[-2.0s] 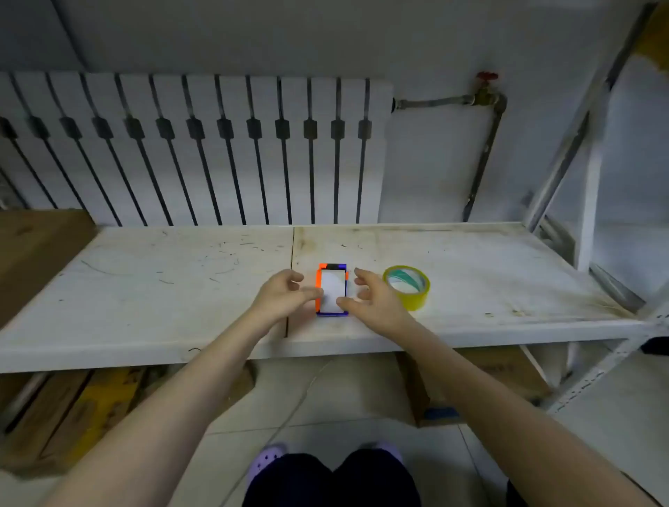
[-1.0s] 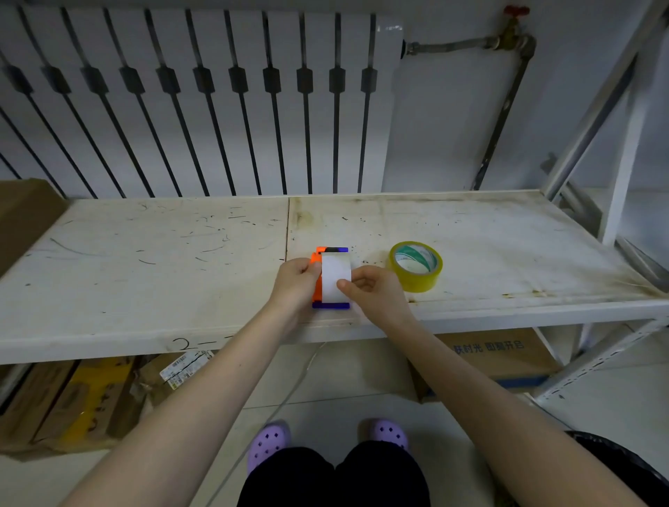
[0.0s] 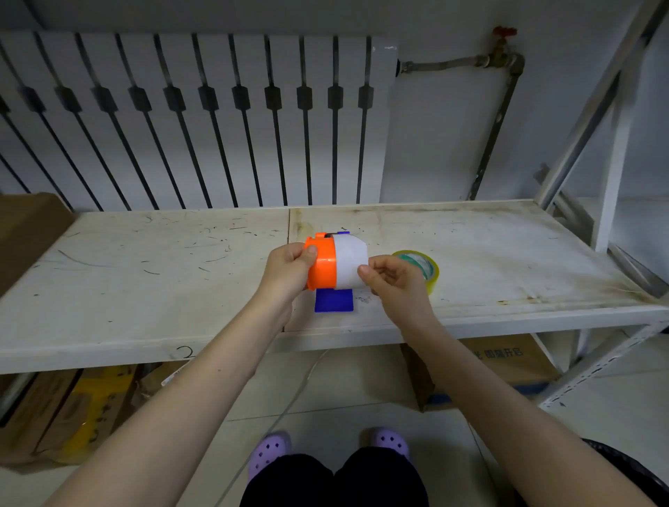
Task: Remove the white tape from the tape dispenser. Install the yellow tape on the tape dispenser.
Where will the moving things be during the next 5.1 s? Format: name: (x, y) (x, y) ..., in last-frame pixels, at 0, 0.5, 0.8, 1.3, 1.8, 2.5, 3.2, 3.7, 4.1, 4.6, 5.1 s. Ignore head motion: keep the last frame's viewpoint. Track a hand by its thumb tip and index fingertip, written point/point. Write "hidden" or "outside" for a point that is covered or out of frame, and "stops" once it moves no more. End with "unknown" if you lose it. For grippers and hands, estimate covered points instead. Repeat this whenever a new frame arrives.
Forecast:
orange and blue tape dispenser: (328, 270) (340, 281) (344, 277) (339, 282) (341, 265) (347, 244) (340, 254) (333, 259) (341, 267) (348, 274) (357, 259)
white tape roll: (350, 261) (464, 243) (484, 267) stops
yellow tape roll: (416, 271) (416, 271) (416, 271) (413, 271) (416, 250) (382, 253) (366, 262) (355, 249) (361, 260) (347, 268) (348, 264)
left hand: (313, 241)/(317, 245) (334, 254)/(339, 267) (335, 257)/(342, 270) (327, 263)/(329, 269) (329, 255)/(342, 255) (340, 243)/(346, 239) (324, 249)/(341, 249) (317, 245)/(316, 243) (335, 243)/(335, 240) (352, 249)/(352, 251) (350, 261)/(355, 251)
right hand: (360, 266)/(362, 269) (466, 252)/(458, 253) (489, 273)/(484, 272) (401, 274)/(411, 269) (424, 253)/(418, 266) (400, 254)/(387, 266) (379, 268)/(371, 251) (370, 280)/(367, 263) (372, 286)/(362, 273) (349, 304)/(364, 251) (377, 289)/(361, 293)

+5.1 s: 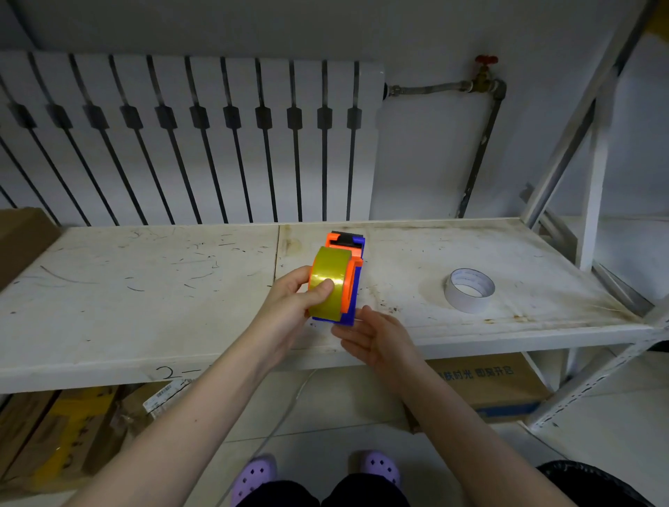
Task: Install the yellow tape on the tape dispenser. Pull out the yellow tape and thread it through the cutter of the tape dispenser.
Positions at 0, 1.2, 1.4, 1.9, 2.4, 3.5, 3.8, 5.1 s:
orange and blue tape dispenser: (340, 278) (338, 272) (336, 273) (337, 277) (345, 297) (328, 322) stops
yellow tape roll: (329, 283) (336, 298) (335, 299) (335, 304) (338, 317) (323, 318) stops
left hand: (333, 280)/(338, 270) (339, 317)/(338, 298) (338, 321)/(337, 302) (337, 329)/(333, 314) (338, 325)/(329, 326) (343, 324)/(313, 288) (329, 311)/(323, 313) (338, 314)/(325, 293)
right hand: (361, 308)/(346, 311) (351, 296)/(359, 282) (348, 301)/(360, 288) (363, 292)/(362, 302) (372, 294)/(364, 302) (332, 282)/(341, 286) (319, 288)/(320, 291) (328, 267)/(331, 271)

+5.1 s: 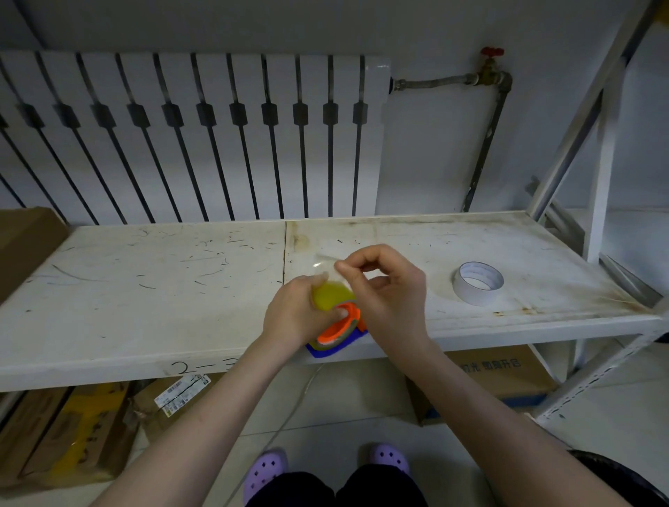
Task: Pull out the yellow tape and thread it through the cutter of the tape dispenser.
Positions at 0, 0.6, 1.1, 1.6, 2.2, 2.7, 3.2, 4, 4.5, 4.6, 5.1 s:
yellow tape roll: (332, 312) (336, 324) (334, 312) (332, 323) (317, 321) (306, 294) (320, 297) (312, 290) (310, 291) (309, 290) (314, 295)
left hand: (351, 308)/(337, 288) (351, 321)/(323, 306) (352, 311)/(329, 295) (336, 327)/(314, 297) (388, 320)/(381, 293) (347, 311)/(359, 279) (345, 304)/(342, 278) (367, 318)/(378, 287) (378, 330)/(367, 291) (378, 328)/(363, 302) (383, 328)/(373, 292)
right hand: (343, 261)/(347, 265) (342, 252)/(348, 257) (340, 262)/(344, 266) (409, 257)/(414, 263) (402, 298)/(404, 301) (401, 288)/(401, 292) (407, 265)/(406, 270) (409, 300)/(410, 310) (406, 306)/(405, 316) (411, 301)/(409, 312) (420, 267)/(422, 280)

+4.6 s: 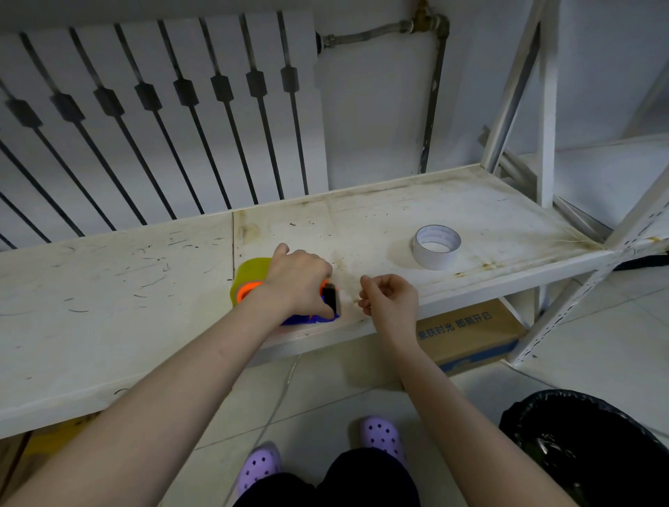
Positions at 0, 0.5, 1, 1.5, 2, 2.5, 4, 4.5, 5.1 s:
orange and blue tape dispenser: (291, 298) (296, 302) (306, 305) (308, 302) stops
yellow tape roll: (255, 285) (262, 290) (285, 291) (269, 291) (269, 292) (270, 293) (269, 294) (270, 295) (275, 291)
left hand: (335, 314)/(317, 288) (340, 312)/(327, 276) (316, 293)/(318, 234) (327, 301)/(330, 295) (332, 307)/(325, 297) (323, 289)/(325, 295) (321, 288)/(327, 290) (325, 295)/(339, 297) (360, 309)/(339, 286)
right hand: (366, 278)/(365, 290) (365, 243)/(369, 256) (385, 263)/(387, 274) (376, 295)/(379, 305) (372, 297)/(374, 308) (374, 294)/(377, 305) (366, 262)/(367, 267) (376, 271)/(376, 275) (376, 276)/(377, 281)

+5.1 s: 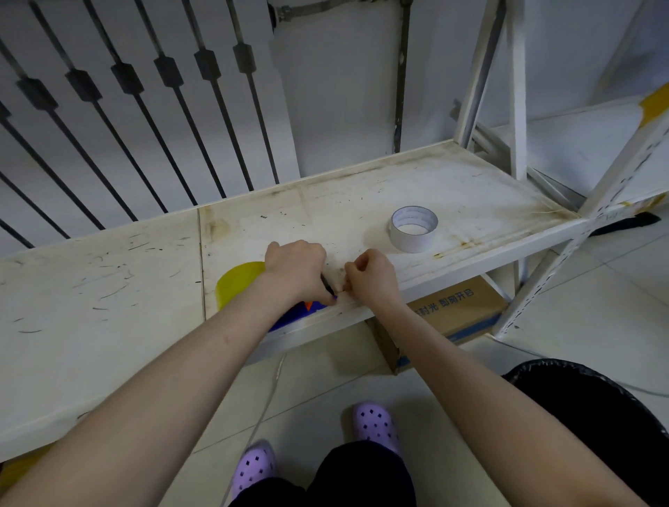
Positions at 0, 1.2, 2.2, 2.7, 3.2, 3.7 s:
orange and blue tape dispenser: (284, 296) (268, 281) (248, 283) (245, 278) (245, 266) (303, 233)
yellow tape roll: (245, 291) (255, 305) (241, 308) (241, 304) (244, 291) (307, 253)
left hand: (337, 301)/(313, 279) (300, 268)/(278, 230) (270, 275)/(254, 236) (259, 250)/(230, 228) (262, 287)/(225, 264) (287, 264)/(252, 250)
right hand: (353, 265)/(355, 269) (311, 231)/(316, 243) (288, 262)/(287, 285) (272, 308)/(280, 263) (217, 329)/(263, 250) (282, 279)/(329, 214)

